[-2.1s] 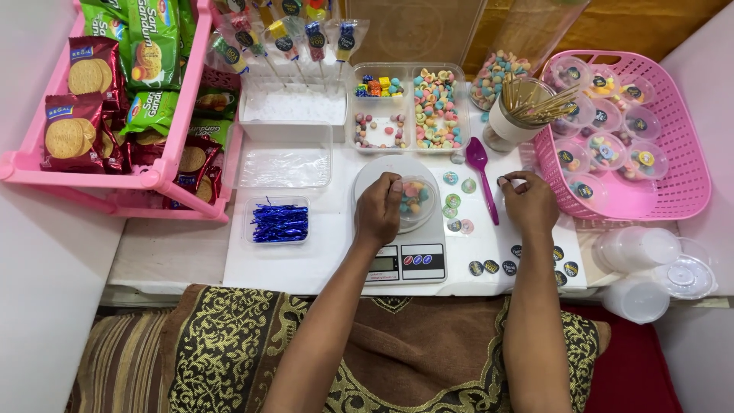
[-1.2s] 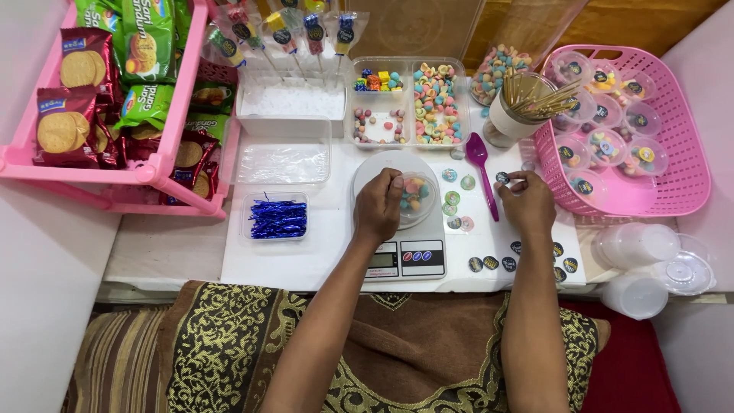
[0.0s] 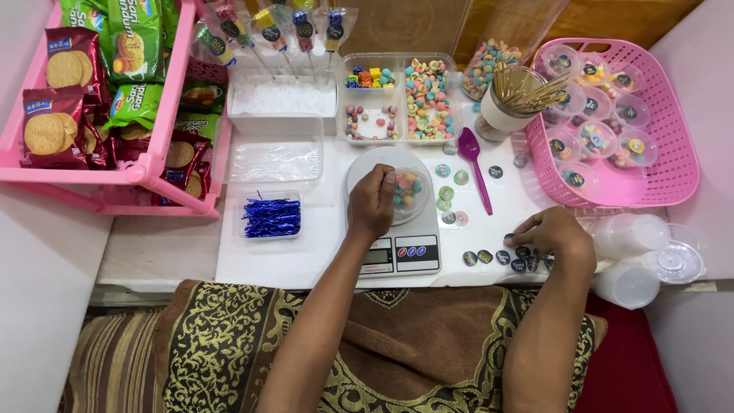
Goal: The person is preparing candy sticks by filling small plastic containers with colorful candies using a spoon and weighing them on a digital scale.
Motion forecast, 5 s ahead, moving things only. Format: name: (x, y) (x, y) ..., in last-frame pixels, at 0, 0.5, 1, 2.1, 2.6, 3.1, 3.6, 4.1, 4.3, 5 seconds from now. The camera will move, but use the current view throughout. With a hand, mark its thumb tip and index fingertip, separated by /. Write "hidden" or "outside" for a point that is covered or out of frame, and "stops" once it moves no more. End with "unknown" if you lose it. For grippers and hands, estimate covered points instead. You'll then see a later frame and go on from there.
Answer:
lidded clear cup of candies: (405, 192) (406, 192) (408, 192) (409, 188) (413, 189) (411, 190) (413, 194) (412, 192) (411, 192) (436, 184)
round black sticker: (509, 239) (491, 210) (407, 193) hidden (411, 189) (411, 189) hidden hidden hidden (438, 183)
left hand: (390, 174)/(396, 181) (394, 176)/(396, 182) (396, 176)/(396, 181) (403, 177)/(399, 176) (412, 194)/(401, 177) (409, 194)/(401, 179) (410, 188)/(405, 183) (412, 183)/(410, 168) (412, 188)/(410, 171) (413, 194)/(409, 168)
right hand: (509, 246)/(518, 237) (494, 221)/(500, 214) (407, 198)/(416, 196) (409, 180)/(408, 177) (418, 180)/(411, 193) (421, 185)/(417, 195) (419, 194)/(417, 187) (420, 193)/(415, 184) (424, 190)/(422, 176) (444, 190)/(447, 173)

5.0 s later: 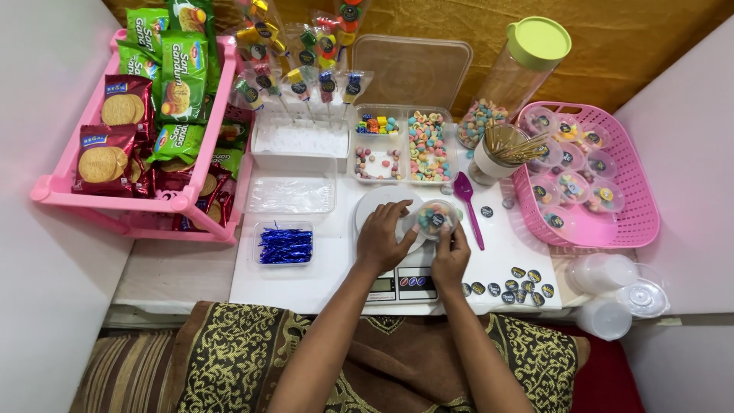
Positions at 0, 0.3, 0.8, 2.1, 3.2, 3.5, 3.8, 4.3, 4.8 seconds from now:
lidded clear cup of candies: (436, 220) (522, 200) (599, 221) (592, 226) stops
round black sticker: (437, 219) (521, 200) (598, 221) hidden (589, 222) stops
left hand: (415, 228)/(412, 205) (415, 224)/(410, 219) (417, 225)/(410, 227) stops
right hand: (442, 225)/(445, 211) (529, 212)/(542, 202) (615, 221)/(625, 214) (580, 219)/(618, 234) (620, 220)/(611, 229) (619, 219)/(626, 236) (610, 245)/(656, 247) (579, 268)/(628, 255) (587, 264)/(634, 257)

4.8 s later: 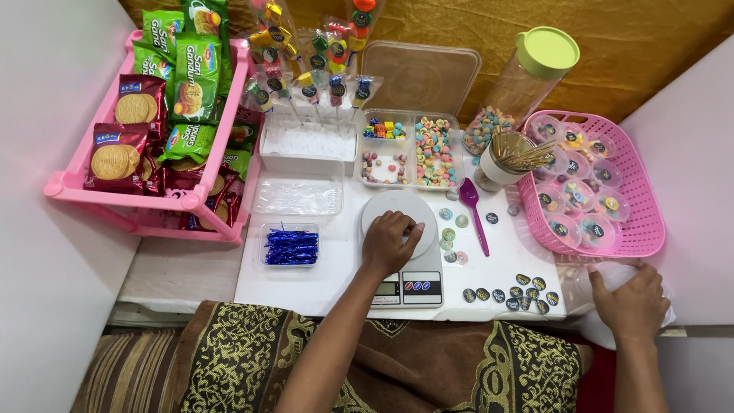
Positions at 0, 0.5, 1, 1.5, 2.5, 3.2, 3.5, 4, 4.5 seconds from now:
clear cup with hinged lid: (617, 276) (623, 273) (649, 265) (607, 244) (420, 226) stops
purple plastic spoon: (475, 213) (475, 213) (475, 213) (475, 213) (475, 213) (474, 210) (475, 213) (485, 204) (455, 188)
left hand: (421, 227)/(412, 233) (421, 227)/(412, 234) (421, 226)/(411, 234) (428, 234)/(416, 239) (432, 250)/(415, 198) (432, 245)/(404, 208) (433, 245)/(406, 214) stops
right hand: (593, 272)/(640, 266) (593, 266)/(651, 262) (624, 261)/(668, 248) (585, 233)/(609, 224) (443, 207)/(427, 207) (482, 224)/(492, 221) (486, 238)/(491, 235) (500, 226)/(502, 220) (472, 198)/(469, 193)

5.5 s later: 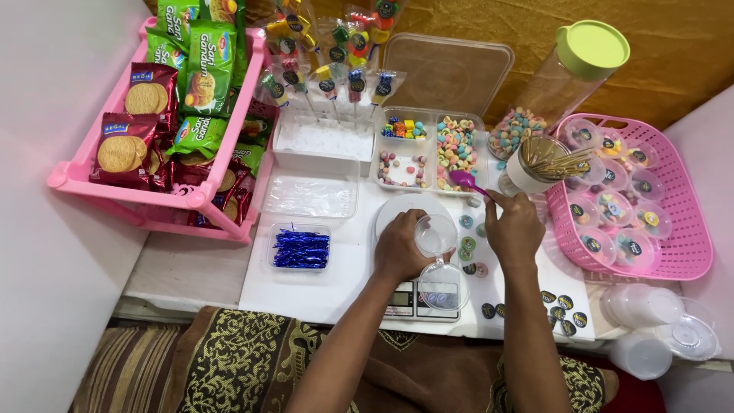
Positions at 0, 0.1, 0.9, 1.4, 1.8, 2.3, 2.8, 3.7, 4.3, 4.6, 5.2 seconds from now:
purple plastic spoon: (479, 190) (480, 189) (479, 185) (480, 188) (489, 183) (491, 189) (488, 193) (492, 192) (491, 194) (487, 205) (473, 230)
spoonful of pastel candies: hidden hidden hidden hidden hidden hidden hidden (467, 173) (464, 173) (453, 192) (440, 227)
right hand: (492, 202)/(490, 195) (494, 202)/(493, 195) (491, 199)/(487, 194) (495, 201)/(488, 196) (507, 196)/(501, 190) (508, 202)/(501, 198) (507, 204)/(504, 209) (505, 203)/(507, 206) (504, 202)/(505, 203) (505, 212)/(506, 211) (495, 228)/(499, 225)

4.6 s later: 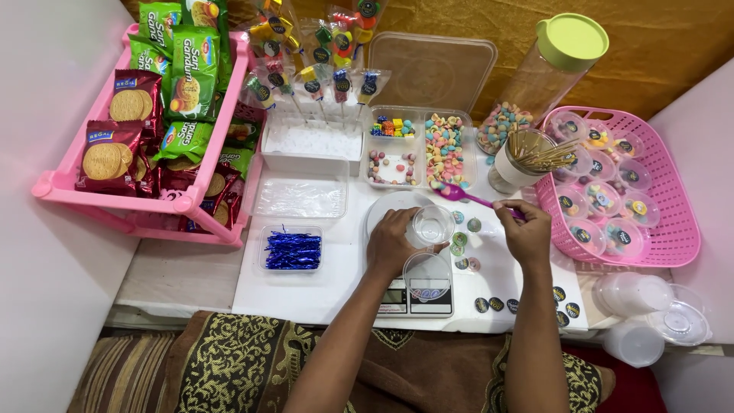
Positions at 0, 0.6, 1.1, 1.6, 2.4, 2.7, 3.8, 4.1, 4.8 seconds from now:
purple plastic spoon: (476, 200) (463, 225) (462, 227) (462, 225) (462, 221) (463, 228) (463, 229) (460, 233) (480, 203)
spoonful of pastel candies: (443, 188) (431, 223) (430, 227) (429, 232) stops
right hand: (494, 206)/(496, 205) (485, 222)/(489, 218) (480, 227)/(486, 223) (479, 225)/(486, 219) (481, 225)/(489, 223) (478, 231)/(486, 231) (477, 232)/(485, 233) (474, 237)/(482, 236) (500, 207)/(507, 211)

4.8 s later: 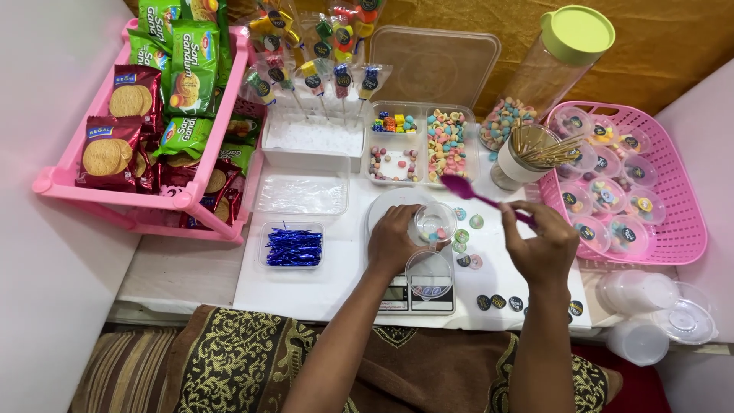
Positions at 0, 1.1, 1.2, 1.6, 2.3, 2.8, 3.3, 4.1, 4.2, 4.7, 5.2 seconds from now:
purple plastic spoon: (483, 200) (479, 182) (474, 182) (473, 179) (481, 180) (473, 214) (467, 223) stops
spoonful of pastel candies: hidden hidden hidden hidden (456, 158) (435, 209) (429, 219) (430, 229) stops
right hand: (504, 204)/(510, 208) (486, 189)/(486, 189) (480, 189)/(480, 188) (483, 190)/(485, 188) (495, 197)/(493, 187) (504, 223)/(499, 211) (491, 226)/(489, 215) stops

